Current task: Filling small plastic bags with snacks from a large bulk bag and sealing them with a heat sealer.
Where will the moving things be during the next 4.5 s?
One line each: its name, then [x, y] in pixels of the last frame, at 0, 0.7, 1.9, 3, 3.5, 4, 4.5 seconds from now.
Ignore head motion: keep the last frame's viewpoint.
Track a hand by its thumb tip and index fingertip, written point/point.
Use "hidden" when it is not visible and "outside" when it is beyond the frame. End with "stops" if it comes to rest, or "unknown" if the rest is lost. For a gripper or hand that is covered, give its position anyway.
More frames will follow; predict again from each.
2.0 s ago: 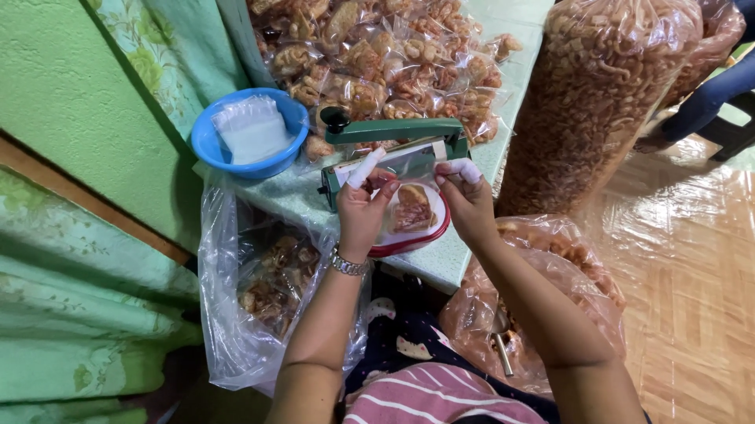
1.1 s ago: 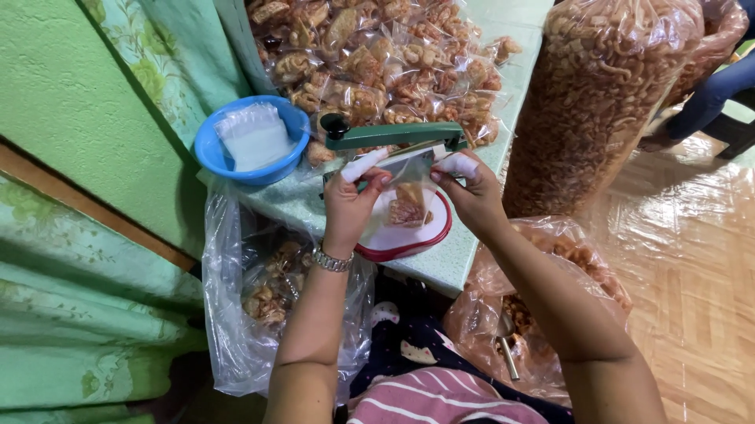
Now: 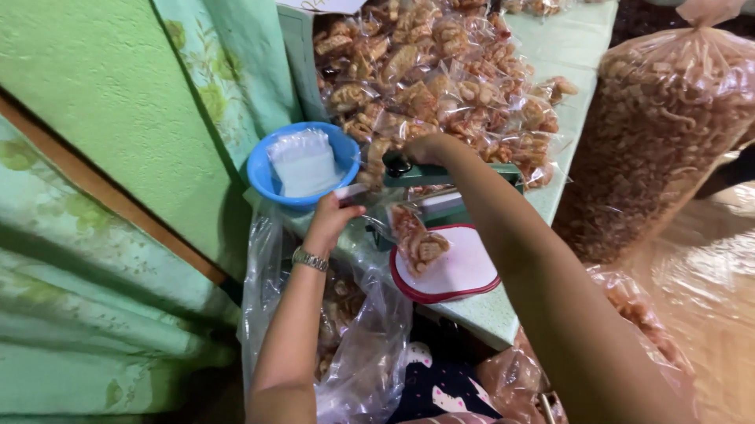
small clear snack bag: [415, 238] [453, 230] [442, 228] [451, 230] [444, 223] [434, 238] [361, 270]
green heat sealer arm: [451, 173] [443, 185] [438, 181] [441, 185] [446, 165] stops
left hand: [369, 213]/[363, 195] [397, 192]/[412, 179] [413, 140]/[394, 165] [412, 139]/[400, 164] [394, 155]/[366, 130] [451, 242]/[407, 218] [381, 267]/[339, 237]
right hand: [409, 170]/[407, 168] [432, 173]/[439, 172] [425, 169]/[433, 171] [440, 151]/[438, 147] [459, 241]/[462, 220] [443, 277]/[446, 243] [505, 326]/[509, 295]

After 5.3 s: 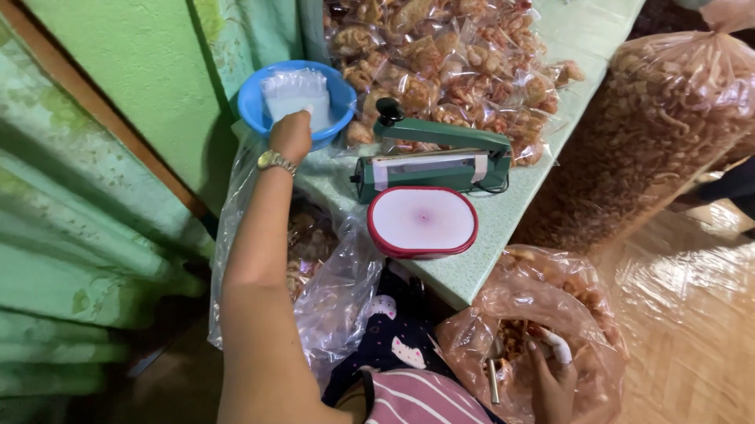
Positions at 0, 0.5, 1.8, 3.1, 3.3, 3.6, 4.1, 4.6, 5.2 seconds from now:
small clear snack bag: hidden [375, 211] [463, 351] [455, 357] [463, 361] [487, 362] [520, 345] [537, 356] [535, 353]
metal scoop: [492, 363] [492, 363] [506, 348] [496, 355] [494, 359] [494, 362] [539, 381] [577, 393] [556, 373]
left hand: [305, 126]/[306, 124] [372, 227]/[369, 206] [448, 340]/[462, 334] [442, 359]/[446, 355] [442, 360]/[450, 353] [484, 352]/[491, 344] [510, 333]/[508, 333] [526, 351]/[523, 351] [521, 350]/[517, 349]
right hand: [532, 347]/[535, 331] [488, 327]/[503, 297] [511, 367]/[516, 368] [486, 367]/[487, 354] [480, 369]/[481, 357] [493, 388]/[495, 379] [542, 414]/[549, 400] outside [564, 405]/[576, 404]

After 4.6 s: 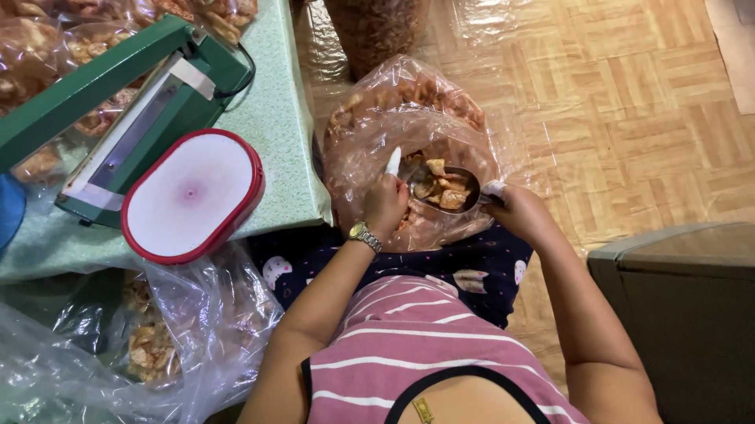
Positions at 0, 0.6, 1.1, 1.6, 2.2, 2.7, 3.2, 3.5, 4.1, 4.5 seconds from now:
small clear snack bag: [413, 184] [413, 181] [408, 184] [407, 187] [402, 189] [406, 184] [383, 207] [375, 221] stops
metal scoop: [452, 190] [430, 187] [430, 192] [464, 192] [400, 205] stops
left hand: [403, 188]/[401, 190] [402, 190]/[398, 191] [398, 190]/[394, 190] [395, 184]/[391, 185] [387, 175]/[381, 174] [422, 208]/[392, 154] [374, 190]/[385, 202] [394, 243]/[382, 208] [385, 252]/[373, 211] [380, 245]/[365, 227]
right hand: [481, 212]/[483, 197] [451, 206]/[461, 196] [452, 209]/[460, 199] [486, 215]/[496, 209] [424, 219]/[430, 186] [424, 179]/[436, 140] [379, 198]/[374, 167] [412, 171]/[412, 162] [393, 179]/[396, 183] [401, 183]/[401, 169]

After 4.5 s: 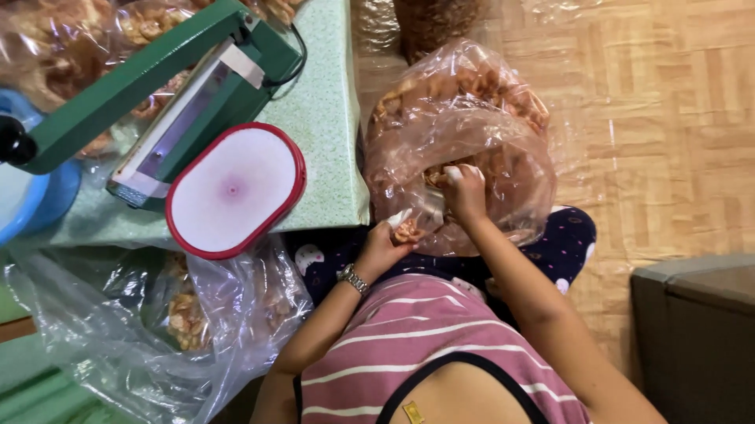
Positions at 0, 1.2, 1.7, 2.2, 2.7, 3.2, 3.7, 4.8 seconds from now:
small clear snack bag: [409, 226] [392, 229] [392, 224] [410, 217] [411, 218] [391, 229] [399, 227] [431, 207]
left hand: [417, 250]/[402, 230] [396, 259]/[390, 229] [399, 256]/[390, 227] [414, 246]/[405, 216] [414, 245]/[407, 211] [399, 264]/[386, 235] [401, 258]/[394, 229] [434, 242]/[424, 203]
right hand: [443, 186]/[445, 171] [424, 164]/[425, 163] [426, 142]/[426, 143] [454, 185]/[459, 177] [466, 194]/[471, 182] [426, 172]/[427, 175] [418, 159]/[420, 160] [483, 203]/[502, 179]

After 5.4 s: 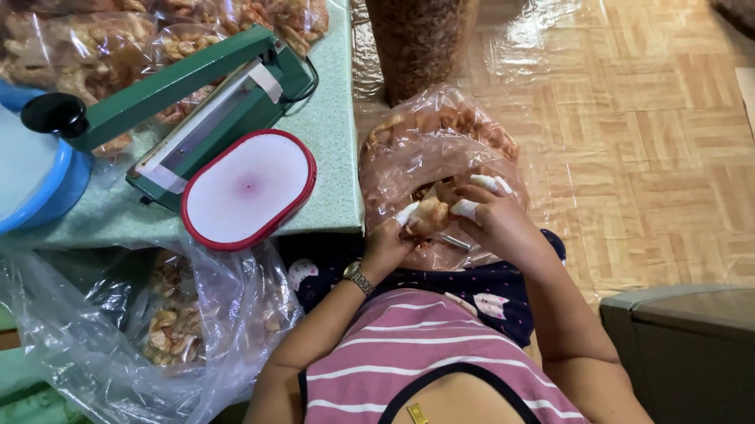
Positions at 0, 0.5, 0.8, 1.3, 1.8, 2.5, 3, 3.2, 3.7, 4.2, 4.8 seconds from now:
small clear snack bag: [431, 212] [360, 177] [238, 157] [216, 152] [217, 154] [214, 162] [182, 187] [187, 175] [250, 136] [269, 125] [258, 124]
green heat sealer arm: [173, 85] [173, 85] [173, 85] [173, 85] [173, 85] [173, 85] [173, 85] [173, 85] [173, 85] [222, 73] [210, 69]
left hand: [424, 241]/[415, 204] [380, 217]/[350, 185] [285, 206]/[201, 146] [209, 134]/[165, 112] [206, 116]/[179, 100] [205, 119]/[174, 103] [84, 192]/[59, 182] [85, 202]/[52, 186] [168, 131]/[142, 103] [169, 112]/[173, 91] [136, 67]/[144, 61]
right hand: [456, 222]/[453, 213] [393, 202]/[369, 172] [288, 190]/[256, 147] [229, 135]/[207, 106] [214, 118]/[201, 97] [218, 124]/[209, 113] [77, 135]/[59, 125] [101, 126]/[83, 113] [152, 62]/[181, 51] [208, 58]/[219, 57] [180, 63]/[206, 50]

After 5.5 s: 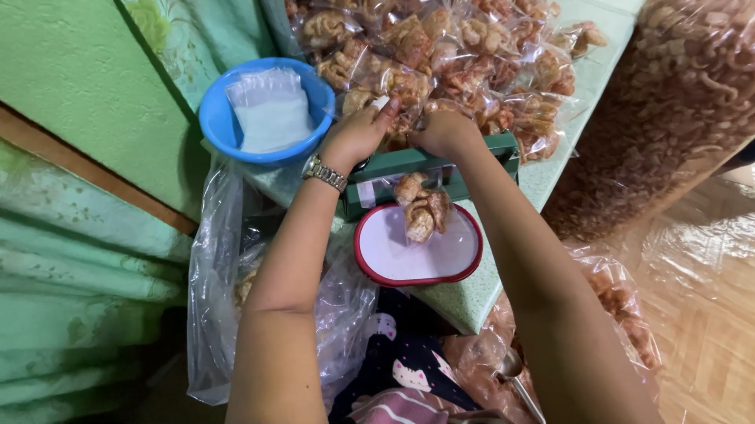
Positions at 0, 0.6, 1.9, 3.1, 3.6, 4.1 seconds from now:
small clear snack bag: [422, 206] [423, 205] [438, 226] hidden hidden hidden
small clear plastic bag: hidden hidden hidden hidden [272, 122] [271, 150]
left hand: [402, 100]/[383, 128] [398, 96]/[383, 127] [447, 212]/[404, 204] [258, 192]/[252, 155] [286, 151]/[286, 142] [278, 160]/[279, 135]
right hand: [408, 135]/[428, 137] [406, 134]/[422, 138] outside [538, 388]/[529, 385] [543, 390]/[537, 387] [531, 392]/[531, 393]

